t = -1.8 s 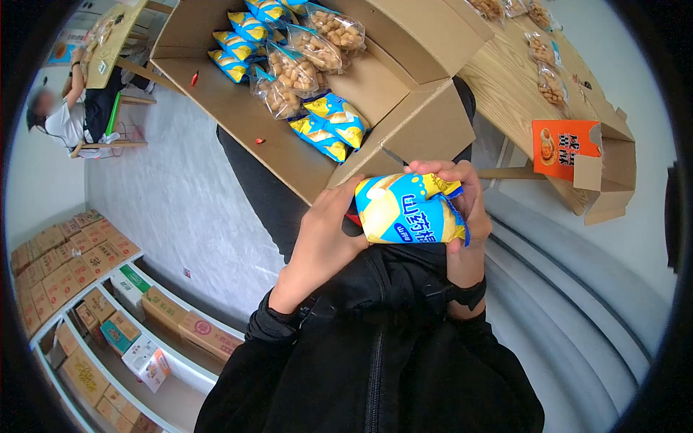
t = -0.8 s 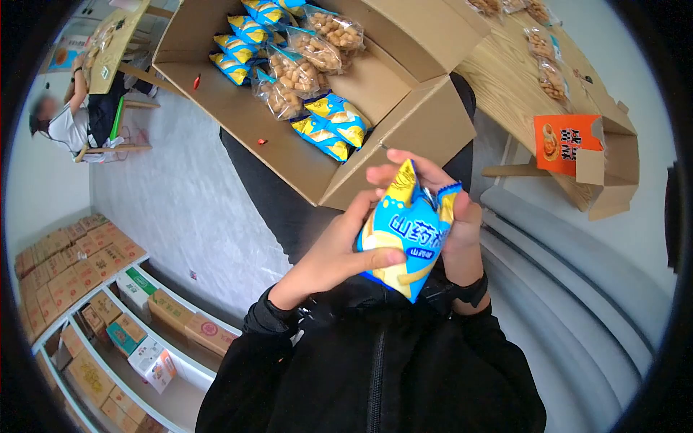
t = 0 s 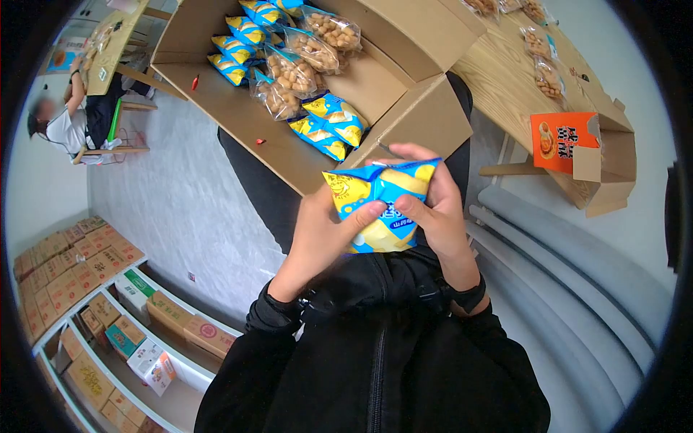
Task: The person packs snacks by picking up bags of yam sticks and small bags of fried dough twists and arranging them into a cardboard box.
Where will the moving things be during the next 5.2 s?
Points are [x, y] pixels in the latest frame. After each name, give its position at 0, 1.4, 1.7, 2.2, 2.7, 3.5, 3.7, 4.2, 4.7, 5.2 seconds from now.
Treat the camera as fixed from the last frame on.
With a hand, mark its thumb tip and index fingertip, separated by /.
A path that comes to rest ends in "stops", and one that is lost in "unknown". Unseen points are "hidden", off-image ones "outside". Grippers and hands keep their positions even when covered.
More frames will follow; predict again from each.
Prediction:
blue and yellow yam stick bag: [379, 206] [364, 179] [360, 203] [333, 124] [372, 82] [365, 87] [381, 70] [371, 79] [367, 87] [358, 99]
left hand: [381, 210]/[365, 186] [376, 224]/[362, 181] [303, 241]/[278, 156] [290, 127]/[324, 89] [371, 87]/[384, 79] [369, 105]/[393, 97] [378, 83]/[410, 86] [375, 104]/[394, 99] [371, 108]/[399, 100] [354, 119]/[383, 109]
right hand: [395, 201]/[398, 149] [401, 195]/[385, 157] [401, 193]/[374, 190] [423, 165]/[376, 186] [441, 175]/[401, 180] [422, 176]/[392, 182] [419, 174]/[392, 180] [421, 170]/[397, 177] [418, 170]/[394, 178] [422, 167]/[400, 176]

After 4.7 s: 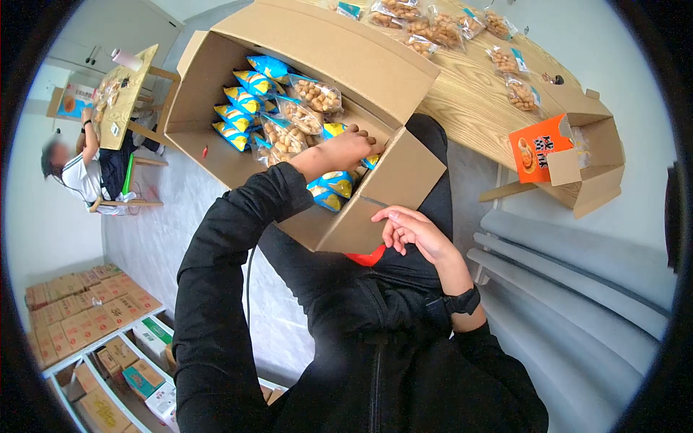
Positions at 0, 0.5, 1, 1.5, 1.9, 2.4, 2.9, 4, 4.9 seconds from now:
blue and yellow yam stick bag: [350, 144] [345, 154] [344, 153] [335, 158] stops
clear bag of fried dough twists: hidden hidden hidden hidden hidden hidden [447, 93] [451, 109] [450, 111]
left hand: [356, 161]/[379, 150] [344, 173]/[369, 160] [347, 175]/[360, 165] [347, 221]/[361, 232] [364, 378]/[399, 355] [433, 414]/[454, 388] [424, 425]/[443, 401] [327, 302]/[337, 289] outside
right hand: [395, 212]/[377, 222] [399, 209]/[382, 219] [443, 164]/[424, 172] [432, 95]/[426, 102] [429, 91]/[423, 95] [439, 91]/[435, 90] [460, 93]/[457, 91] [472, 113]/[473, 110] [472, 123]/[473, 120]

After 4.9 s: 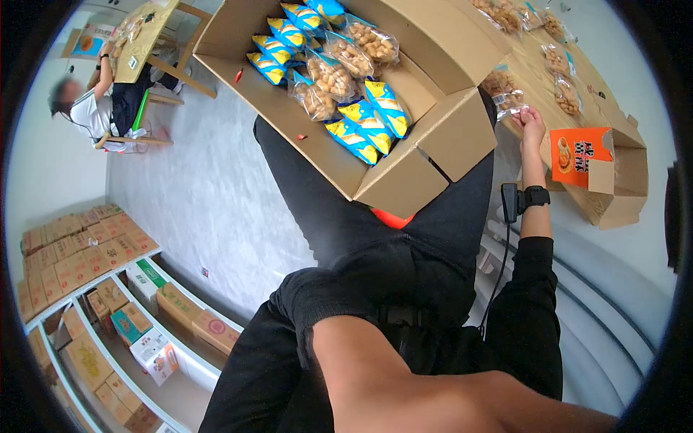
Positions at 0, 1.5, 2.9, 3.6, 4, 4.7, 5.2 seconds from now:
clear bag of fried dough twists: [502, 91] [520, 111] [443, 189] [392, 157] [403, 181] [412, 189] [421, 195]
left hand: outside [421, 416]/[451, 394] [416, 210]/[422, 142] [367, 163]/[370, 137] [369, 153]/[390, 140] [386, 163]/[394, 150] [388, 163]/[397, 163]
right hand: [521, 109]/[522, 106] [538, 125]/[541, 124] [503, 176]/[492, 160] [422, 179]/[421, 129] [466, 147]/[421, 134] [455, 145]/[427, 146] [464, 155]/[435, 157]

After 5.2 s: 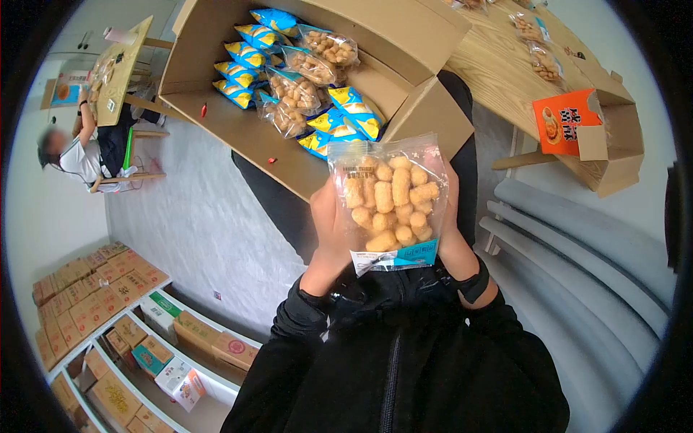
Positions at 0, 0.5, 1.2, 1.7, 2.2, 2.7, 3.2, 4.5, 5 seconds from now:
clear bag of fried dough twists: [390, 202] [394, 202] [372, 208] [386, 202] [387, 204] [390, 193] [369, 185] [374, 78] [379, 72]
left hand: [348, 178]/[361, 174] [348, 185]/[357, 178] [350, 185]/[359, 175] [349, 181]/[357, 170] [359, 179]/[362, 160] [375, 187]/[351, 160] [326, 170]/[325, 157] [348, 76]/[339, 67] [365, 55]/[367, 64]
right hand: [429, 153]/[401, 160] [430, 143]/[399, 150] [429, 138]/[403, 159] [413, 138]/[401, 148] [421, 138]/[410, 129] [417, 146]/[431, 117] [424, 145]/[414, 132] [462, 151]/[459, 134] [444, 156]/[448, 137]

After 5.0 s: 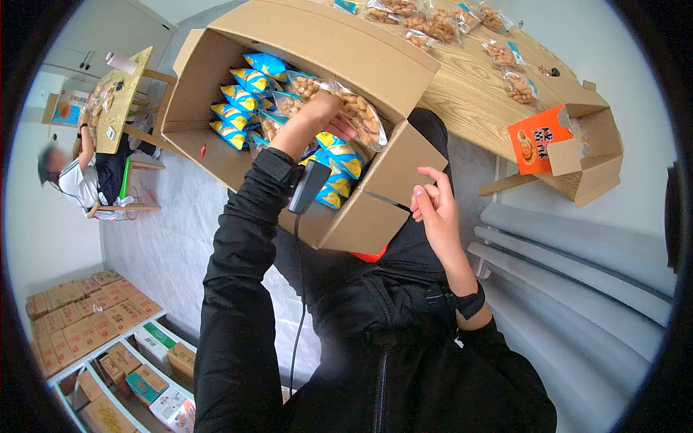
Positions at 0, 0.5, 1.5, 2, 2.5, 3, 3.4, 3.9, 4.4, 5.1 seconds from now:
clear bag of fried dough twists: [360, 116] [358, 127] [365, 135] [370, 128] [368, 132] [355, 123] stops
clear bag of fried dough twists: [418, 39] [418, 39] [418, 39] [418, 39] [418, 39] [418, 39] [425, 48] [433, 58] [472, 111] [381, 218]
left hand: [347, 101]/[349, 109] [341, 119]/[343, 104] [369, 139]/[374, 120] [366, 127]/[358, 120] [363, 132]/[370, 116] [260, 173]/[256, 169] [267, 180]/[260, 191] [265, 179]/[260, 191] [265, 179]/[261, 189] [325, 195]/[362, 183]
right hand: [417, 190]/[421, 172] [411, 190]/[412, 174] [412, 191]/[411, 180] [414, 190]/[412, 186] [413, 188]/[412, 187] [440, 83]/[444, 72] [398, 55]/[391, 35] [438, 66]/[436, 48] [475, 116]/[480, 92] [418, 226]/[411, 187]

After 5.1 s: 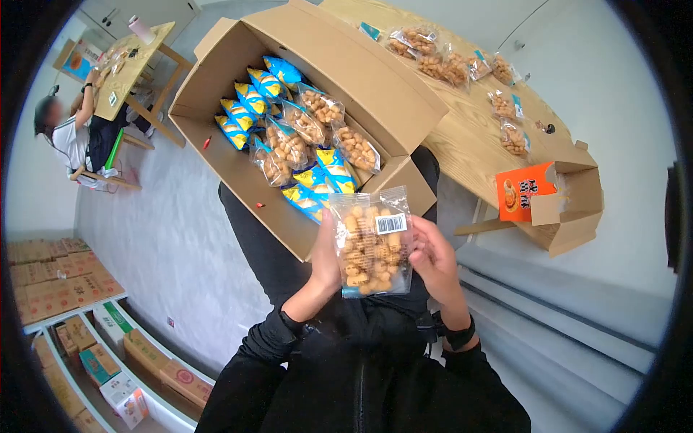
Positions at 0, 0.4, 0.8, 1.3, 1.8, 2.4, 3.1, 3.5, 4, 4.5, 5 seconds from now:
clear bag of fried dough twists: [371, 242] [395, 258] [394, 250] [379, 242] [394, 240] [393, 224] [377, 227] [343, 209] [355, 221] [349, 226] [346, 220]
left hand: [324, 212]/[359, 207] [365, 223]/[381, 213] [365, 215]/[375, 207] [354, 214]/[355, 208] [385, 235]/[375, 211] [367, 238]/[360, 222] [318, 230]/[337, 200] [334, 231]/[311, 191] [298, 227]/[313, 222] [335, 232]/[327, 252] [351, 243]/[340, 246]
right hand: [409, 255]/[406, 219] [442, 221]/[410, 210] [416, 223]/[407, 208] [425, 210]/[406, 198] [437, 220]/[412, 196] [427, 226]/[429, 196] [418, 214]/[428, 185] [389, 229]/[394, 201] [399, 222]/[395, 213] [376, 217]/[380, 185] [349, 230]/[367, 192]

